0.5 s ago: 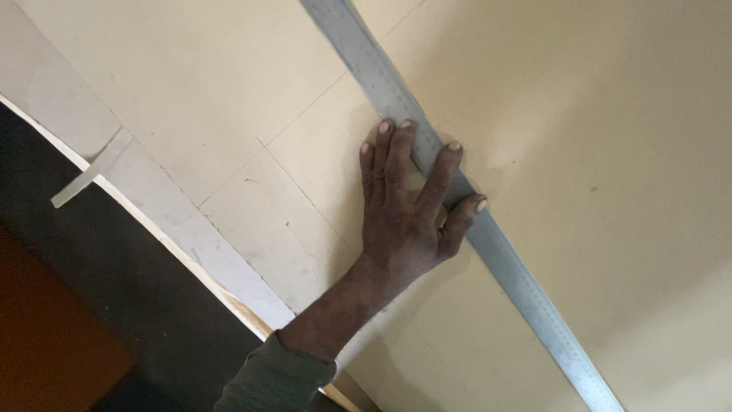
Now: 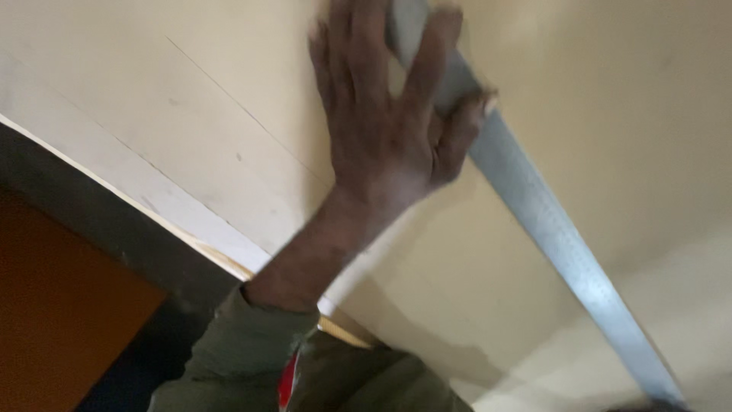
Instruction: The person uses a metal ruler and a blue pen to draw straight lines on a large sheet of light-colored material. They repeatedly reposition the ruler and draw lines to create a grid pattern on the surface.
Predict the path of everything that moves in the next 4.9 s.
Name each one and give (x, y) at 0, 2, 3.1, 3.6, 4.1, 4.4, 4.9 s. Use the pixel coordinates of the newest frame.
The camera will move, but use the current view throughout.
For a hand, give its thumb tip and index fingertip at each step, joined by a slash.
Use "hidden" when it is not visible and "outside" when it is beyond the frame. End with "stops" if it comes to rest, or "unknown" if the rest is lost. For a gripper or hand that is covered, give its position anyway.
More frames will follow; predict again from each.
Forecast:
long metal ruler: (535, 209) (516, 238) (539, 235) (518, 201) (532, 228) (532, 223) (550, 234)
blue ballpoint pen: hidden (612, 391) hidden hidden (623, 386) (627, 388) (636, 336)
left hand: (484, 99)/(445, 19) outside (415, 11)/outside (426, 10)/outside (413, 76)/outside (423, 84)/outside (464, 113)/outside
right hand: (674, 373)/(670, 369) (609, 372)/(615, 378) (604, 347)/(607, 342) unknown

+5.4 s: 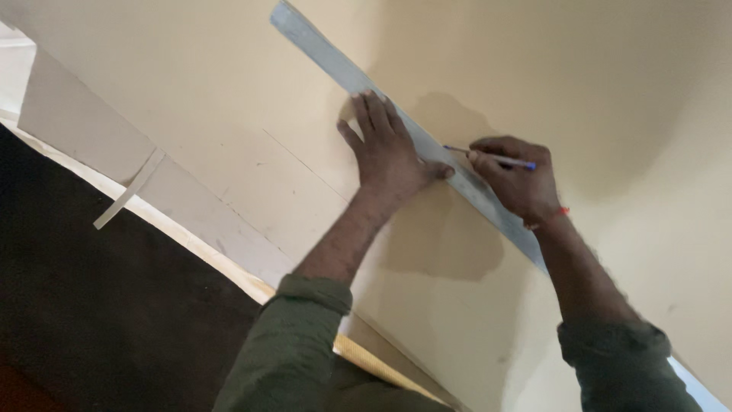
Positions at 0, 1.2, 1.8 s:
long metal ruler: (486, 204) (492, 213) (510, 233)
blue ballpoint pen: (492, 157) (591, 269) (556, 303)
left hand: (449, 175)/(380, 99) (441, 170)/(374, 97) (431, 168)/(367, 98)
right hand: (474, 157)/(473, 149) (572, 267)/(569, 254) (548, 309)/(553, 293)

